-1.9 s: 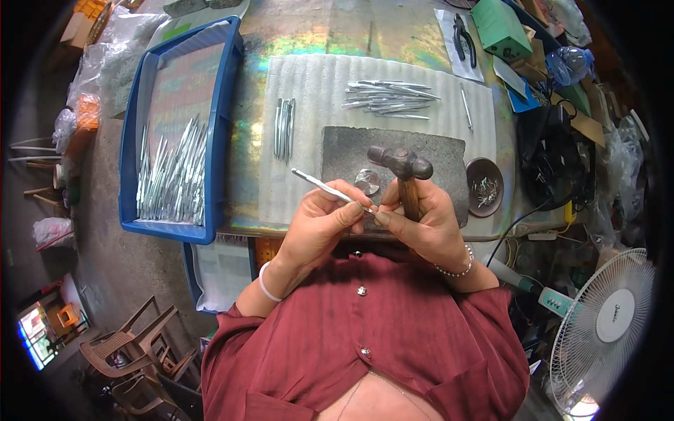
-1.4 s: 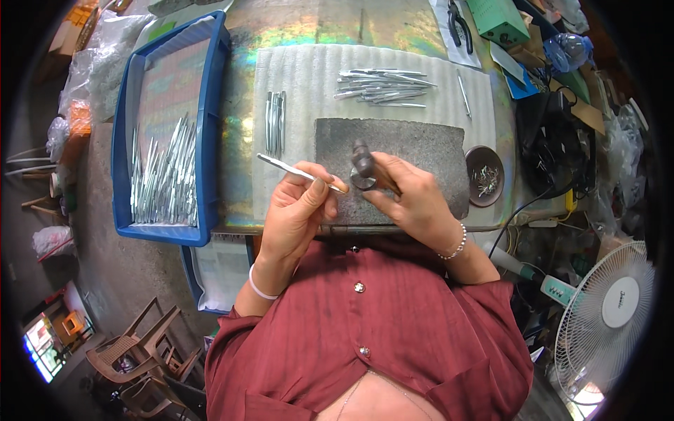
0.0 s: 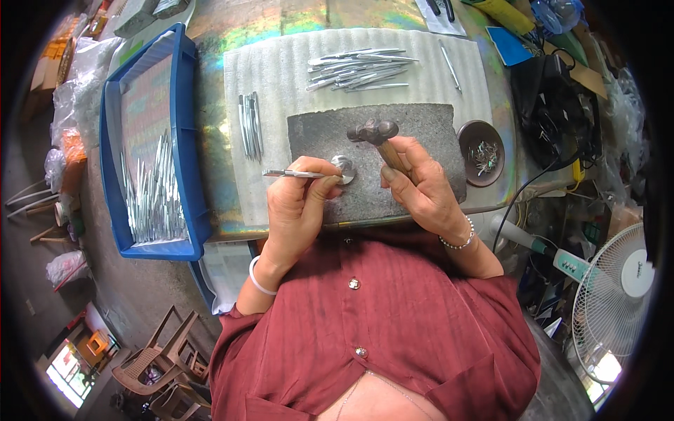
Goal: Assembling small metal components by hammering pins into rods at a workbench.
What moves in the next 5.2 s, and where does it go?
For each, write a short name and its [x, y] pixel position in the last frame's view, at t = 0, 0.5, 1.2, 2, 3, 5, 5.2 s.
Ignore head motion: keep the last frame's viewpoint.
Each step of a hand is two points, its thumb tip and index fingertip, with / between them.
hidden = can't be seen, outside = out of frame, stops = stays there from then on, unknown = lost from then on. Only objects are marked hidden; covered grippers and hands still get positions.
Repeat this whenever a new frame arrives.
ball-peen hammer with wooden handle: [388, 151] [396, 153] [422, 192] [406, 225] [448, 160] [404, 139] [404, 139]
slim silver metal rod: [303, 175] [351, 190] [356, 183] [357, 186] [278, 161] [359, 191] [369, 190]
silver metal rod with studs: [451, 66] [451, 66] [451, 66] [451, 66] [451, 66] [392, 224] [389, 211]
left hand: [332, 176]/[334, 173] [335, 188]/[349, 174] [343, 185]/[347, 180] [342, 186]/[348, 178] [318, 173]/[323, 170] [361, 207]/[368, 188] [367, 203]/[368, 188]
right hand: [385, 174]/[382, 147] [383, 191]/[381, 142] [440, 229]/[423, 182] [432, 246]/[410, 196] [460, 196]/[454, 145] [386, 209]/[384, 204] [383, 204]/[385, 192]

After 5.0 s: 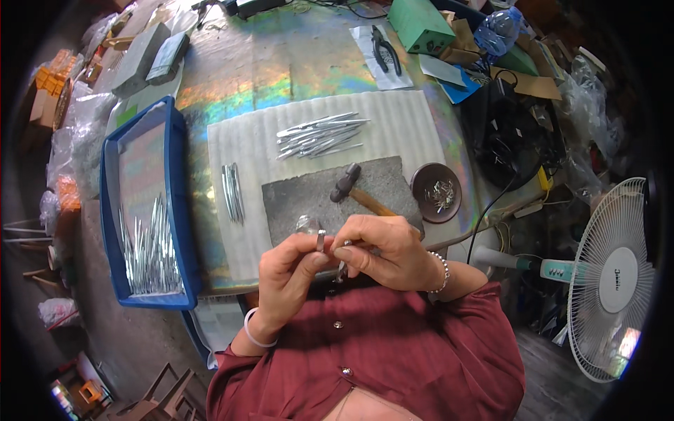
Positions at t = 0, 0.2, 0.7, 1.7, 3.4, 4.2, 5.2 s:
slim silver metal rod: [320, 242] [328, 240] [341, 242] [337, 276] [351, 277] [344, 276] [350, 269]
silver metal rod with studs: [342, 263] [336, 254] [341, 242] [331, 280] [349, 279] [345, 278] [354, 270]
left hand: [323, 255]/[327, 238] [328, 251]/[328, 239] [339, 260]/[339, 243] [340, 255]/[336, 261] [359, 248]/[355, 264] [355, 249]/[349, 264] [365, 244]/[352, 260]
right hand: [339, 253]/[338, 249] [337, 249]/[337, 240] [339, 252]/[345, 237] [336, 225]/[346, 236] [370, 223]/[371, 235] [366, 226]/[362, 236] [374, 224]/[374, 236]

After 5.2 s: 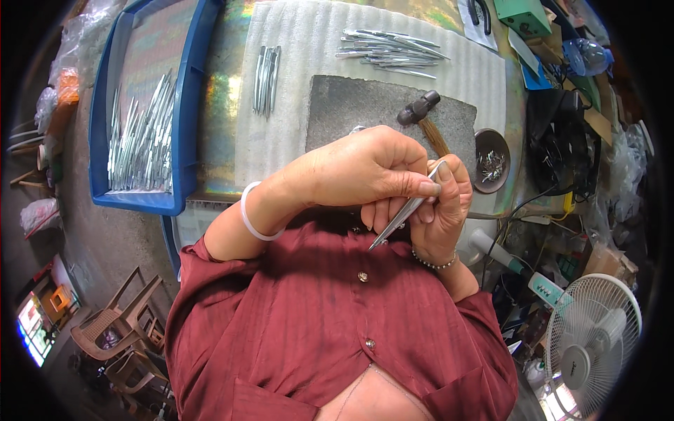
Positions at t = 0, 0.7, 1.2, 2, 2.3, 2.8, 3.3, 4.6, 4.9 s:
ball-peen hammer with wooden handle: [429, 126] [429, 126] [429, 126] [441, 117] [438, 123] [428, 141] [438, 143] [487, 136] [530, 151]
slim silver metal rod: [403, 208] [400, 203] [252, 96] hidden hidden hidden hidden hidden hidden
slim silver metal rod: hidden hidden hidden hidden hidden hidden hidden [407, 4] [326, 88]
silver metal rod with studs: [409, 212] [405, 206] [501, 85] [480, 80] stops
left hand: [437, 185]/[412, 198] [432, 181]/[411, 189] [259, 83]/[256, 95] unknown
right hand: [446, 166]/[439, 179] [447, 157]/[439, 171] [509, 53]/[507, 64] [443, 161]/[446, 131] [438, 162]/[442, 128] [429, 176]/[429, 142] [423, 171]/[425, 154] [460, 155]/[462, 141] [504, 159]/[506, 156]

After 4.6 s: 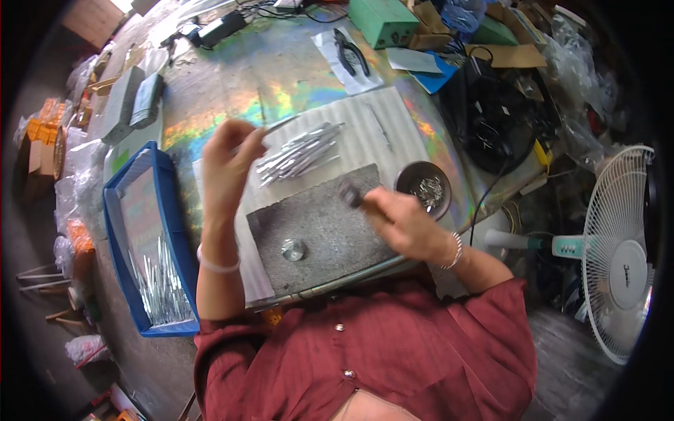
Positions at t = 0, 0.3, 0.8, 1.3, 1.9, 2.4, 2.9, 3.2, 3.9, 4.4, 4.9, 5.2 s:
ball-peen hammer with wooden handle: [363, 202] [434, 170] [407, 170] [439, 158] [328, 222] [300, 242] [304, 255] [311, 237] [291, 245] [314, 237] [316, 235] [273, 263]
slim silver metal rod: [269, 128] [244, 234] [265, 280] [269, 275] [263, 259] [272, 257] [273, 259] [263, 261] [252, 259] [265, 260] [272, 263] [310, 268]
tiny metal pin: hidden hidden hidden [426, 181] [333, 250] [302, 263] [303, 257] [295, 261] hidden hidden hidden hidden
left hand: [263, 135]/[256, 138] [237, 237]/[230, 237] [272, 281]/[268, 275] [285, 274]/[284, 267] [280, 266]/[287, 256] [275, 259]/[289, 254] [280, 256]/[290, 252] [266, 259]/[277, 255] [276, 259]/[277, 256] [289, 258]/[290, 254] [290, 257]/[289, 252] [297, 270]/[299, 258]
right hand: [375, 215]/[371, 203] [433, 182]/[436, 176] [421, 185]/[427, 178] [430, 173]/[430, 174] [337, 247]/[335, 239] [305, 264]/[308, 260] [308, 262]/[310, 248] [317, 262]/[318, 237] [307, 259]/[301, 230] [321, 251]/[319, 232] [322, 251]/[319, 228] [299, 279]/[287, 250]

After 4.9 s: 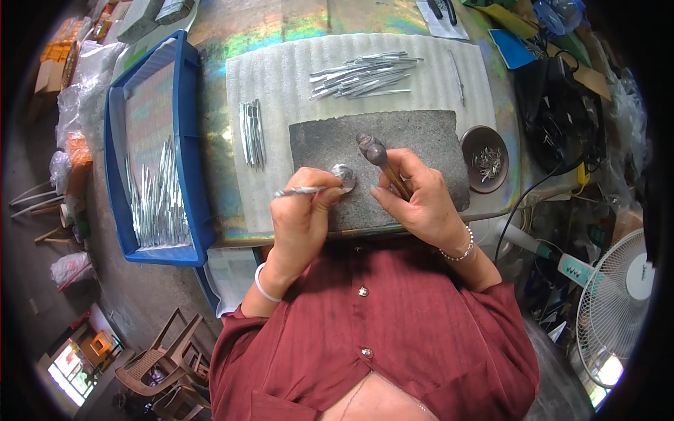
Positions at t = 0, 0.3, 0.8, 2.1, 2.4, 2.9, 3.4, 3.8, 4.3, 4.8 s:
ball-peen hammer with wooden handle: [388, 168] [376, 187] [417, 179] [390, 227] [392, 230] [400, 223] [446, 327] [428, 176] [402, 153] [402, 153]
slim silver metal rod: [310, 191] [357, 206] [358, 195] [358, 194] [362, 194] [351, 197] [353, 192] [279, 171] [279, 164] [274, 192]
silver metal rod with studs: [458, 78] [458, 78] [458, 78] [458, 78] [458, 78] [458, 78] [458, 78] [458, 78] [458, 78] [446, 62]
left hand: [334, 189]/[336, 182] [338, 206]/[347, 191] [343, 196]/[348, 186] [344, 195]/[346, 190] [342, 195]/[345, 190] [339, 195]/[345, 189] [340, 193]/[346, 187] [309, 181]/[320, 180] [292, 166]/[308, 166] [295, 193]/[305, 188]
right hand: [376, 190]/[378, 162] [365, 220]/[362, 178] [413, 233]/[401, 184] [427, 264]/[415, 225] [439, 265]/[419, 220] [438, 252]/[426, 202] [438, 288]/[446, 263] [444, 210]/[438, 166] [438, 168]/[434, 138] [456, 69]/[459, 56]

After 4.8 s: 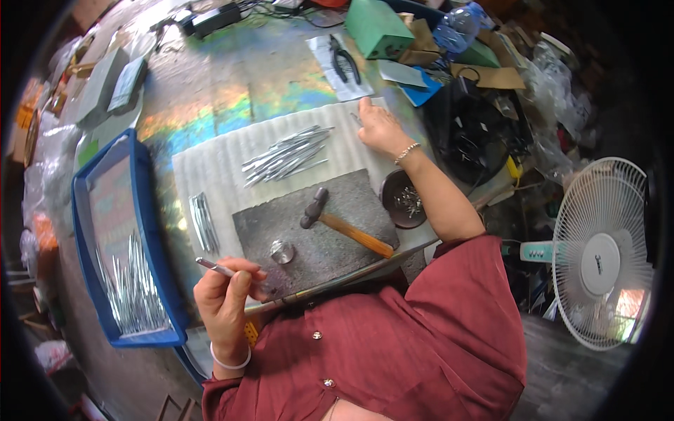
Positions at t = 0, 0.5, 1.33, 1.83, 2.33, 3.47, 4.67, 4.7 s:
slim silver metal rod: [227, 273] [297, 249] [298, 269] [304, 291] [316, 275] [273, 262] [302, 298] [302, 297]
silver metal rod with studs: [357, 119] [320, 268] [278, 274] [292, 295] [314, 279] [363, 139] stops
left hand: [244, 271]/[251, 265] [290, 263]/[298, 247] [297, 282]/[293, 276] [305, 275]/[304, 277] [318, 251]/[314, 262] [250, 263]/[250, 259] [309, 310]/[315, 296] [309, 309]/[315, 295]
right hand: [366, 123]/[367, 110] [335, 245]/[325, 252] [294, 278]/[293, 265] [298, 249]/[309, 256] [310, 224]/[320, 234] [334, 230]/[318, 208] [287, 277]/[290, 278] [286, 276]/[289, 278]

